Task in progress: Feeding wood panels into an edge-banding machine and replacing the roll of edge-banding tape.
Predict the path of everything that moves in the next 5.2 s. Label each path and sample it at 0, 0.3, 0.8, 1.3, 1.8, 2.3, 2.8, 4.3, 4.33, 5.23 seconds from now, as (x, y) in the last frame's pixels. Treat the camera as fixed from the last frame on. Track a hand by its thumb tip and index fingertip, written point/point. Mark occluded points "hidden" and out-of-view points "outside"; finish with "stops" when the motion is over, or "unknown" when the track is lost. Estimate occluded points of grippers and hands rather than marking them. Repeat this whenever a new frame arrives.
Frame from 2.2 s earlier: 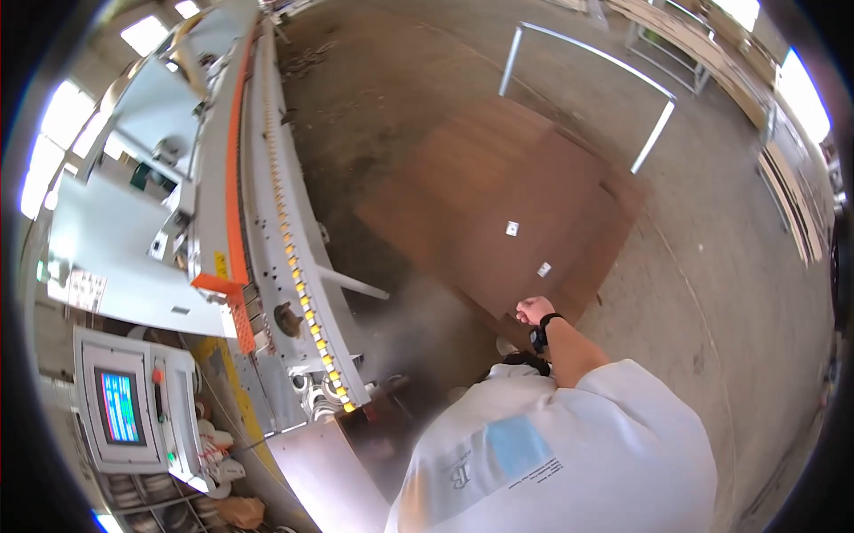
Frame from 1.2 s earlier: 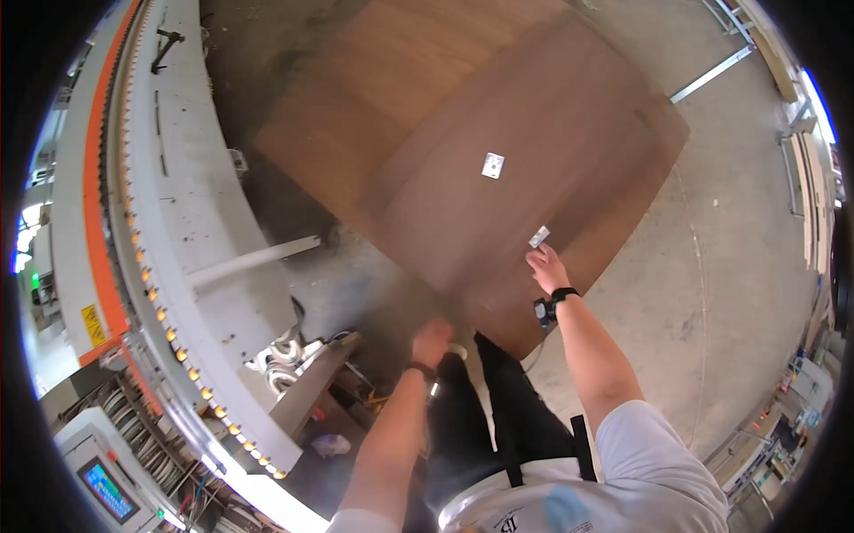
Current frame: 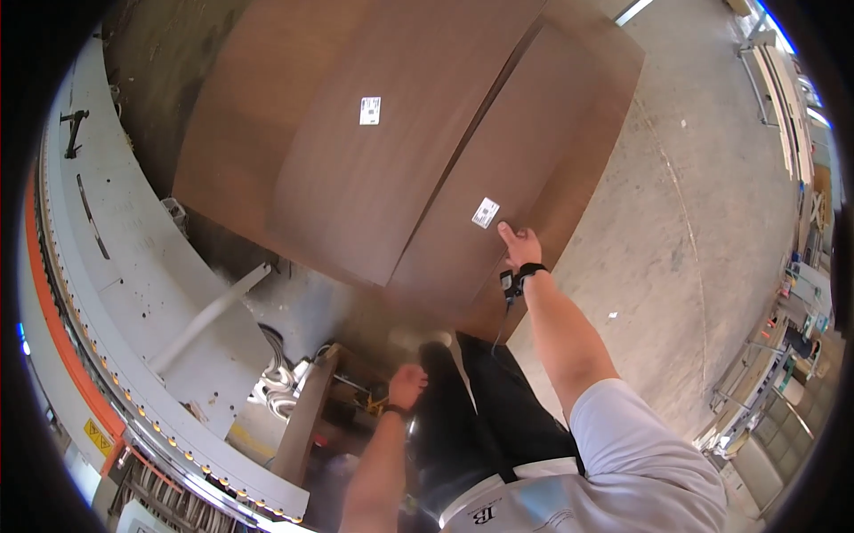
left hand: (422, 367)/(424, 368) (423, 383)/(426, 381) (442, 438)/(441, 430) (534, 480)/(532, 473) (576, 462)/(577, 455) (538, 522)/(537, 518) (519, 524)/(520, 519) (432, 531)/(431, 529) (433, 530)/(432, 528) outside
right hand: (507, 225)/(521, 231) (528, 227)/(531, 235) (481, 305)/(485, 303) (449, 496)/(451, 488) outside outside outside outside outside outside

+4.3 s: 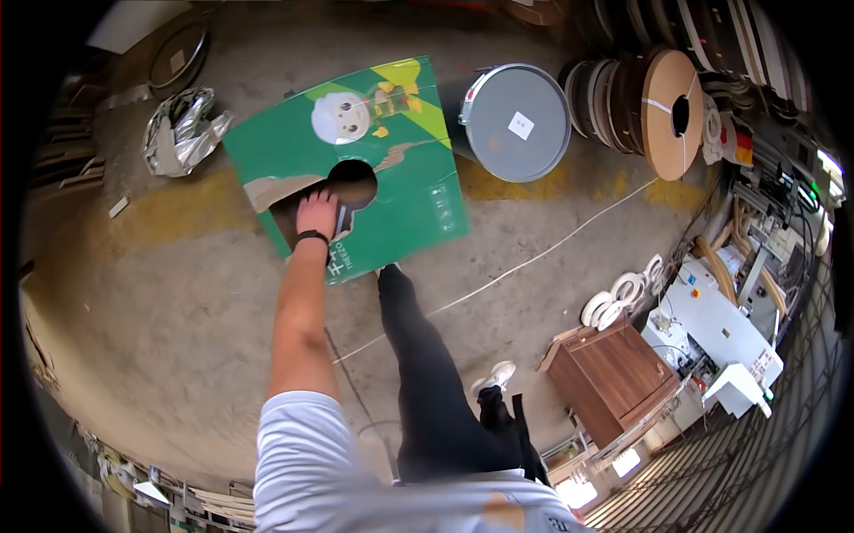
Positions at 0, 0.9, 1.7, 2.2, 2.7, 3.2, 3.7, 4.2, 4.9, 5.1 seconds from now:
brown edge-banding tape roll: (323, 207) (336, 202) (543, 377) (674, 327) (749, 286) (752, 275) (759, 263) (766, 261) (758, 273) (753, 278)
white binding strap: hidden hidden hidden hidden (740, 290) (749, 275) (757, 261) (766, 257) (758, 266) (753, 269)
white binding strap: hidden hidden hidden hidden hidden (755, 270) (762, 264) (767, 265) (757, 284) (752, 289)
left hand: (332, 207)/(333, 200) (326, 245)/(331, 215) (513, 387)/(508, 380) (658, 340)/(644, 333) (741, 303)/(741, 281) (760, 280)/(758, 268) (763, 228)/(758, 221) (770, 213)/(766, 208) (769, 181)/(766, 179) (768, 179)/(766, 179)
right hand: (566, 495)/(565, 494) (510, 485)/(507, 489) (541, 407)/(535, 407) (674, 353)/(670, 349) (732, 309)/(721, 297) (746, 281)/(741, 276) (762, 279)/(760, 276) (768, 277)/(766, 275) (763, 278)/(761, 278) (757, 275)/(756, 275)

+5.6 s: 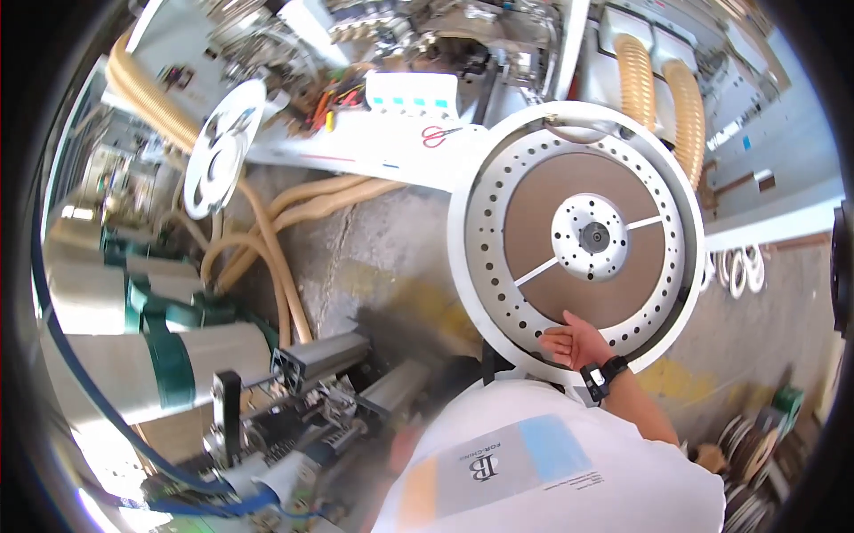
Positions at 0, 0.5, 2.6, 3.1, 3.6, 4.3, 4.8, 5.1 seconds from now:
white binding strap: (536, 272) (537, 276) (600, 285) (597, 288) stops
white binding strap: (645, 223) (648, 223) (597, 206) (592, 176) stops
left hand: (420, 439)/(420, 431) (344, 299)/(341, 298) outside (408, 54)/(412, 52) (386, 140)/(388, 145) (414, 154)/(416, 158) (438, 137)/(449, 133) (436, 149)/(445, 144)
right hand: (571, 310)/(554, 322) (549, 319)/(577, 277) (536, 227)/(575, 232) (551, 105)/(573, 104) outside outside unknown

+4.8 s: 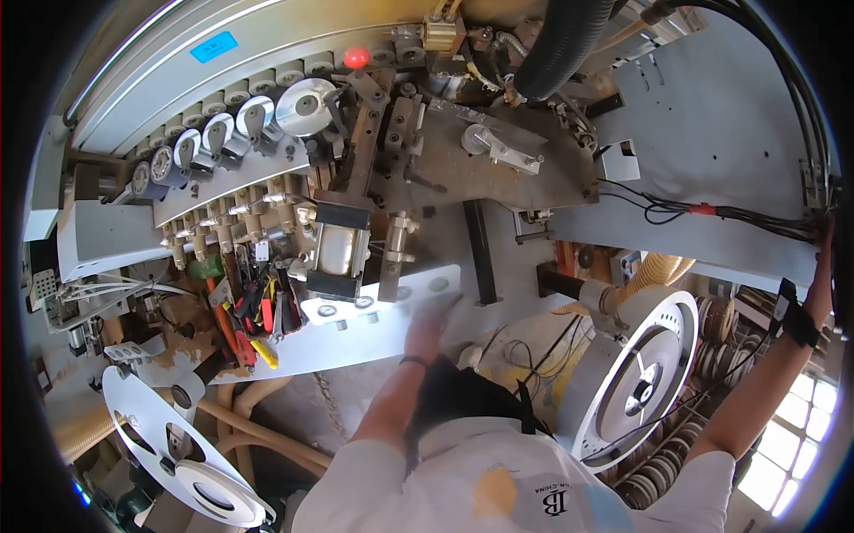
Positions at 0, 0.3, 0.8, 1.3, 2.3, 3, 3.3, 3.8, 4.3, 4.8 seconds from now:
white binding strap: (641, 420) (641, 420) (641, 420) (641, 420) (641, 420) (624, 431) (612, 433) (677, 429) (646, 337) (687, 406)
white binding strap: (639, 362) (639, 362) (639, 362) (639, 362) (639, 362) (639, 362) (639, 362) (639, 362) (666, 343) (691, 416)
red-handled scissors: (443, 313) (440, 315) (450, 332) (571, 387) (629, 352) (607, 420) (614, 427) (606, 391) (515, 391) (411, 371)
left hand: (441, 330)/(447, 314) (432, 328)/(435, 313) (448, 344)/(445, 350) (570, 397)/(563, 389) (627, 361)/(612, 352) (605, 423)/(601, 412) (610, 434)/(605, 424) (602, 405)/(593, 399) (516, 405)/(502, 402) (417, 377)/(406, 368)

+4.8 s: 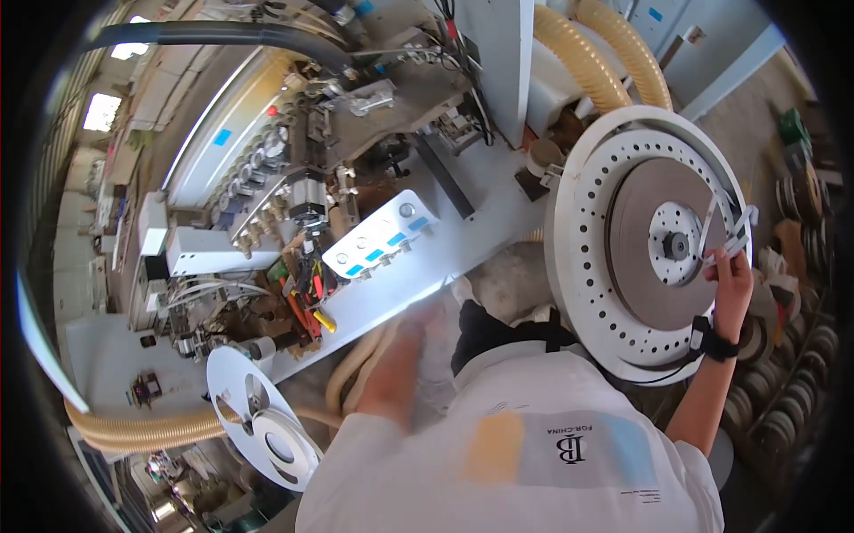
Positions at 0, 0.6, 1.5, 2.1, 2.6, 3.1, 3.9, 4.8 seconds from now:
brown edge-banding tape roll: (666, 244) (666, 244) (673, 246) (668, 243) (666, 241) (670, 238) (670, 225) (636, 201)
white binding strap: (735, 235) (474, 237) hidden hidden hidden hidden hidden hidden
white binding strap: (714, 220) (456, 233) hidden hidden hidden hidden hidden hidden
red-handled scissors: (434, 304) (418, 253) stops
left hand: (440, 307)/(433, 304) (455, 273)/(463, 253) (360, 210)/(353, 185) (444, 263)/(447, 241) (477, 241)/(482, 226) (538, 181)/(546, 169) (470, 166)/(469, 163) (335, 212)/(317, 193)
right hand: (722, 249)/(716, 250) (494, 269)/(491, 271) (612, 230)/(623, 205) (602, 218)/(618, 192) (600, 241)/(591, 224) (596, 206)/(588, 193) (523, 173)/(520, 166) (439, 112)/(433, 109)

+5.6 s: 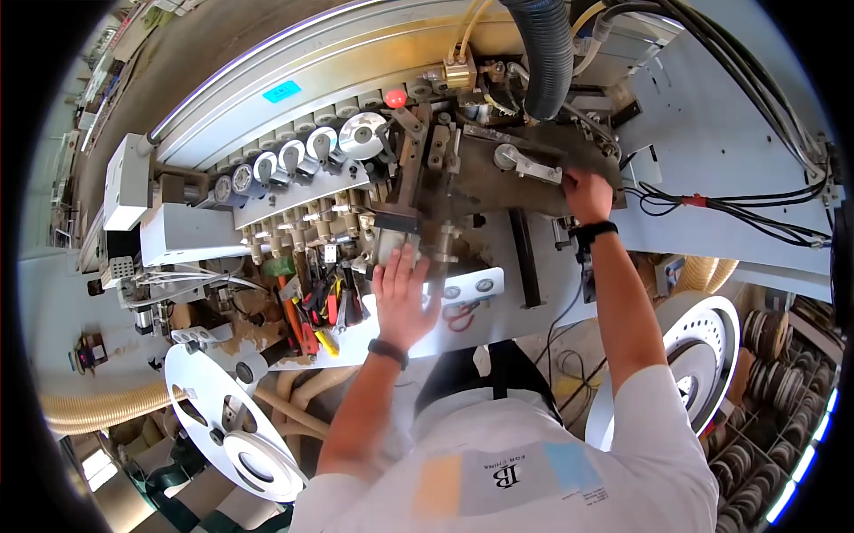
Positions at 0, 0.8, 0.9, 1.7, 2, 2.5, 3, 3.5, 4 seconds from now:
brown edge-banding tape roll: (687, 382) (681, 370) (681, 371) (684, 369) (679, 366) hidden hidden hidden hidden
left hand: (434, 292)/(423, 259) (509, 209)/(501, 178) (503, 191)/(497, 168) (517, 198)/(518, 172) (512, 300)/(517, 287) (439, 363)/(440, 361) (439, 367)/(441, 366) stops
right hand: (567, 184)/(571, 177) (581, 199)/(584, 187) (581, 205)/(585, 191) (582, 199)/(582, 193) (565, 184)/(567, 176) (580, 177)/(576, 163) (593, 181)/(599, 175) (595, 183)/(605, 177) (606, 188)/(614, 182)

